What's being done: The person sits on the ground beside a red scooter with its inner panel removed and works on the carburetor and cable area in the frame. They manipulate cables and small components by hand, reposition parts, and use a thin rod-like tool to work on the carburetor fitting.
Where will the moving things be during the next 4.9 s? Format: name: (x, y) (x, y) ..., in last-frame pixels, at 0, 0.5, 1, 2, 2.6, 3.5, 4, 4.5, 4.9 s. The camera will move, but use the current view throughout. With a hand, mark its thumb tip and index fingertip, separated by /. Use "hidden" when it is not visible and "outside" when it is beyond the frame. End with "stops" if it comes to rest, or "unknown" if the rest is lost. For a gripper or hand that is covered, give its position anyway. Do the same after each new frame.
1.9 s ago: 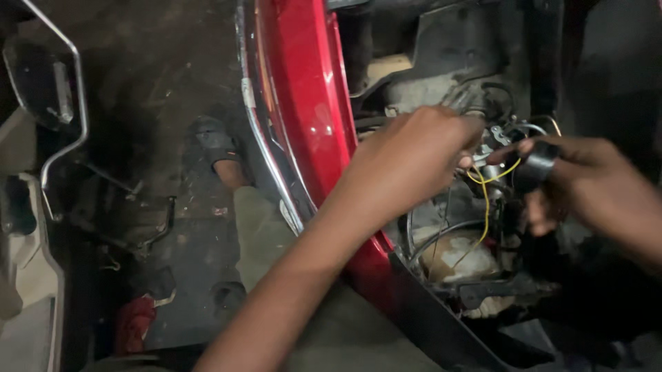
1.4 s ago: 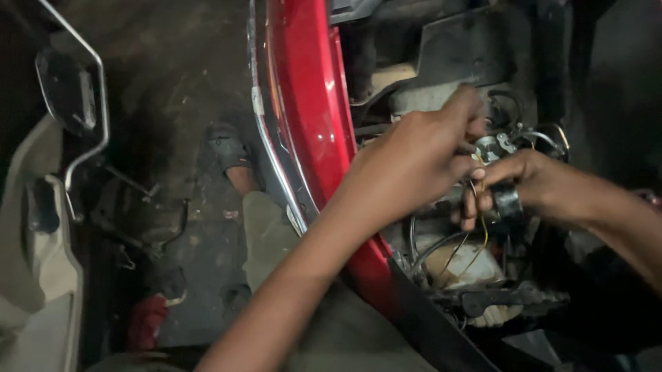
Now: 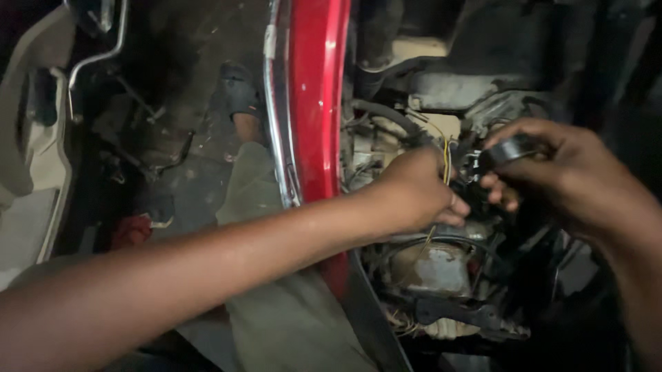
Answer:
black electrical tape roll: (510, 152) (528, 158) (530, 160) (510, 162) (511, 169) (460, 133) (458, 137) (497, 158) (496, 167)
yellow wire with sleeved terminal: (445, 186) (476, 159) (483, 154) (484, 149) (486, 164) (477, 162) (471, 159) (467, 169) (466, 157)
left hand: (460, 192)/(458, 189) (480, 180)/(489, 190) (481, 151)/(496, 163) (479, 151)/(487, 152) (488, 182)/(490, 162) (474, 168)/(443, 145) (468, 173)/(459, 158) (464, 170)/(456, 159) (466, 158)/(467, 147)
right hand: (502, 168)/(488, 154) (516, 175)/(508, 146) (513, 171)/(515, 144) (517, 177)/(516, 158) (512, 177)/(507, 160) (535, 152)/(510, 129) (527, 144)/(534, 118) (517, 177)/(529, 116) (509, 182)/(503, 164)

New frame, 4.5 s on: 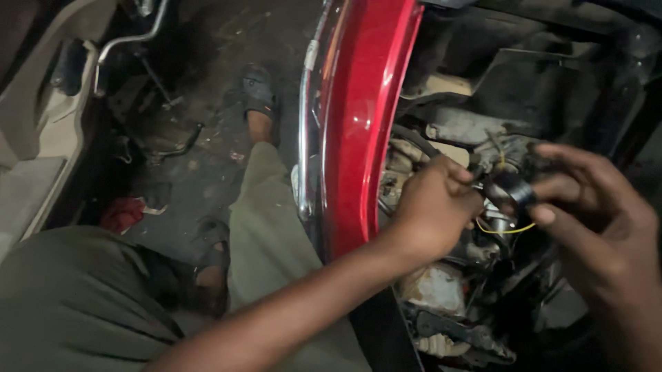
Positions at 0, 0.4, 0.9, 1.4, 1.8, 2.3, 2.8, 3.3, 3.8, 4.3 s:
black electrical tape roll: (511, 192) (501, 201) (497, 177) (487, 171) (522, 193) (483, 226) (506, 195) (506, 198) (506, 201) (506, 205)
yellow wire with sleeved terminal: (480, 198) (481, 188) (495, 203) (484, 200) (478, 205) (463, 204) (481, 181) (482, 182) (554, 208) (553, 221)
left hand: (478, 199)/(471, 189) (481, 189)/(482, 179) (493, 208)/(487, 188) (489, 201)/(481, 187) (505, 163)/(513, 191) (491, 206)/(476, 205) (496, 165)/(484, 149) (516, 154)/(507, 147) (604, 179)/(643, 161) (592, 203)/(612, 175)
right hand: (528, 212)/(543, 160) (512, 216)/(508, 200) (507, 192)/(529, 155) (507, 192)/(519, 153) (528, 213)/(540, 154) (517, 252)/(513, 216) (523, 211)/(523, 180) (493, 194)/(492, 191) (529, 204)/(521, 184) (496, 221)/(554, 176)

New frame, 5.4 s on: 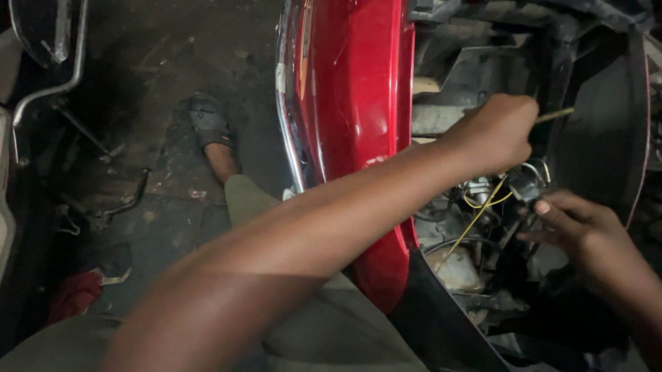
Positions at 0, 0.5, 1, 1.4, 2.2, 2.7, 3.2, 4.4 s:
black electrical tape roll: (526, 186) (518, 194) (525, 201) (515, 202) (489, 205) (504, 201) (532, 214) hidden
yellow wire with sleeved terminal: (506, 177) (501, 196) (498, 193) (504, 191) (515, 192) (505, 187) (511, 203) (495, 196)
left hand: (519, 143)/(518, 136) (522, 174)/(509, 173) (507, 185)/(496, 177) (520, 172)/(508, 172) (520, 174)/(506, 179) (512, 159)/(504, 170) (515, 174)/(509, 176) (523, 188)/(519, 172)
right hand: (536, 201)/(526, 210) (528, 198)/(516, 190) (517, 198)/(506, 195) (506, 201)/(493, 184) (502, 199)/(555, 152) (512, 225)/(511, 193) (544, 226)/(536, 233) (488, 194)/(487, 176)

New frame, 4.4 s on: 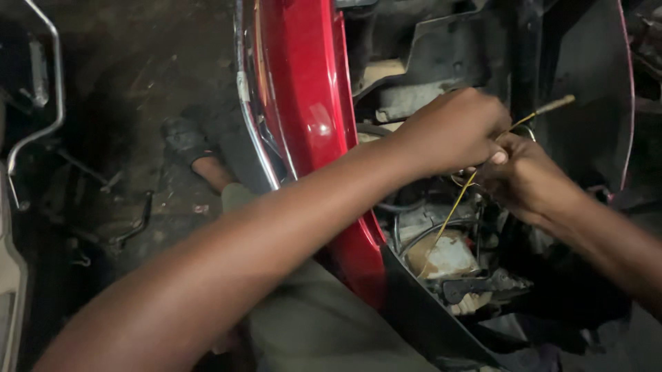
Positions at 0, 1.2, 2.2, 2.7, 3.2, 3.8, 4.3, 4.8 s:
black electrical tape roll: hidden (470, 181) (460, 181) (456, 181) (464, 172) (473, 161) (474, 158) (467, 175)
yellow wire with sleeved terminal: (476, 173) (485, 174) (471, 172) (480, 169) (471, 143) (483, 157) (467, 164) (455, 159)
left hand: (504, 160)/(498, 144) (510, 155)/(503, 145) (496, 135)/(495, 123) (507, 130)/(492, 137) (498, 131)/(471, 122) (502, 146)/(477, 137) (486, 137)/(461, 140) (466, 140)/(449, 140)
right hand: (476, 170)/(473, 151) (488, 213)/(482, 174) (474, 176)/(464, 160) (474, 185)/(504, 135) (455, 213)/(461, 172) (455, 180)/(457, 152) (470, 159)/(472, 124) (459, 216)/(475, 178)

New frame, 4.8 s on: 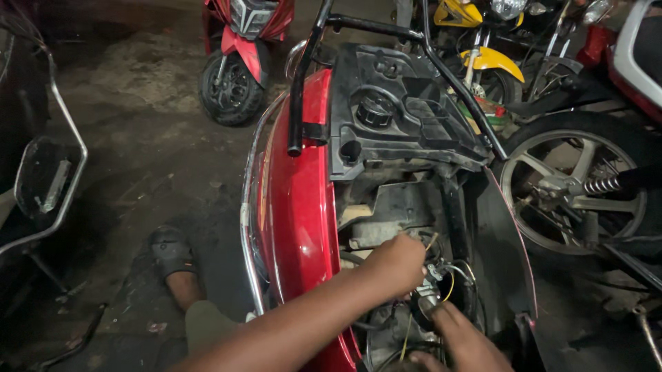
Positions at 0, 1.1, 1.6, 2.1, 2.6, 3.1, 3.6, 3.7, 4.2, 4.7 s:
black electrical tape roll: (427, 305) hidden hidden hidden (427, 291) (433, 304) (448, 279) (449, 282) (415, 297) (432, 302)
yellow wire with sleeved terminal: (416, 289) hidden hidden hidden (428, 283) (422, 288) (432, 292) (430, 293) (432, 282) (442, 278)

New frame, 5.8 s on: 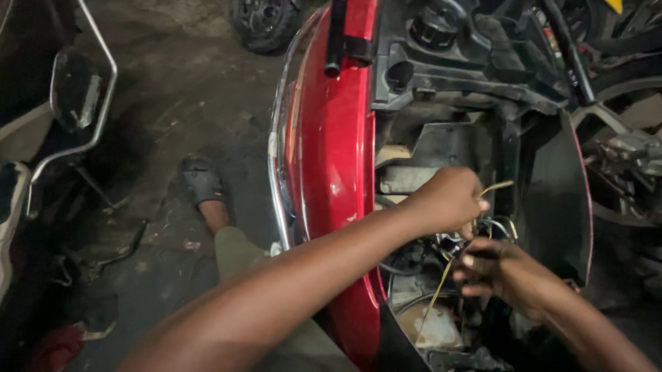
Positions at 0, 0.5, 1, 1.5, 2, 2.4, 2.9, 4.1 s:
black electrical tape roll: (476, 258) (457, 262) (451, 274) (445, 287) (435, 266) (427, 250) (430, 256) (421, 259)
yellow wire with sleeved terminal: (456, 253) (461, 262) (459, 227) (435, 242) (416, 220) (446, 243) (443, 241) (440, 236)
left hand: (487, 205)/(473, 219) (485, 206)/(470, 207) (443, 267)/(447, 253) (474, 341)/(460, 326) (430, 298)/(429, 269) (414, 255)/(423, 240) (427, 274)/(425, 258) (444, 280)/(420, 246)
right hand: (468, 257)/(460, 250) (474, 240)/(461, 225) (461, 216)/(451, 222) (423, 210)/(418, 216) (412, 210)/(409, 209) (445, 219)/(440, 226) (451, 223)/(442, 222) (439, 209)/(436, 211)

